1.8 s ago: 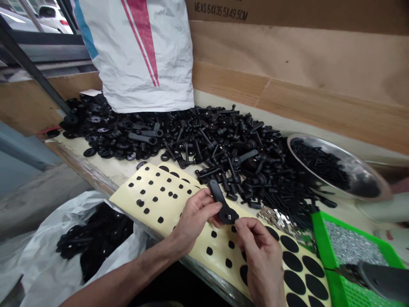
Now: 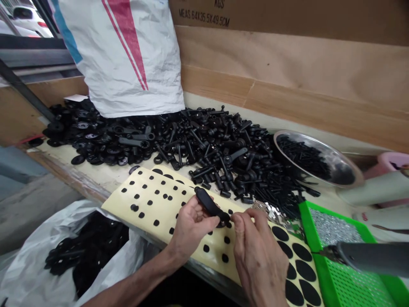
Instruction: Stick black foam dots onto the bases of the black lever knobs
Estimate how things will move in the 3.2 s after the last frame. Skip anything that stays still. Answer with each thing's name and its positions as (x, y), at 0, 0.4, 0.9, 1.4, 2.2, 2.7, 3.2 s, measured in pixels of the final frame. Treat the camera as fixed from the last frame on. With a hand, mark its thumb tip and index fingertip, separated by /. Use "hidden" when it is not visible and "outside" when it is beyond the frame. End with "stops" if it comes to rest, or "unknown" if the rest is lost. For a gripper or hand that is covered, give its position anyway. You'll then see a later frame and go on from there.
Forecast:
black lever knob: (212, 207) (209, 209) (201, 212) hidden hidden hidden hidden
black foam dot: (264, 226) (264, 226) (264, 226) (264, 226) (264, 226) (263, 229) (251, 222)
left hand: (222, 216)/(215, 201) (218, 219)/(214, 203) (212, 225)/(208, 206) (152, 223)/(161, 212) (263, 240)/(264, 229) (259, 237)/(261, 220) (249, 222)/(245, 225)
right hand: (235, 219)/(232, 218) (248, 214)/(235, 210) (210, 237)/(209, 223) (274, 228)/(267, 221) (275, 229)/(271, 232) (281, 233)/(275, 237) (263, 228)/(258, 225)

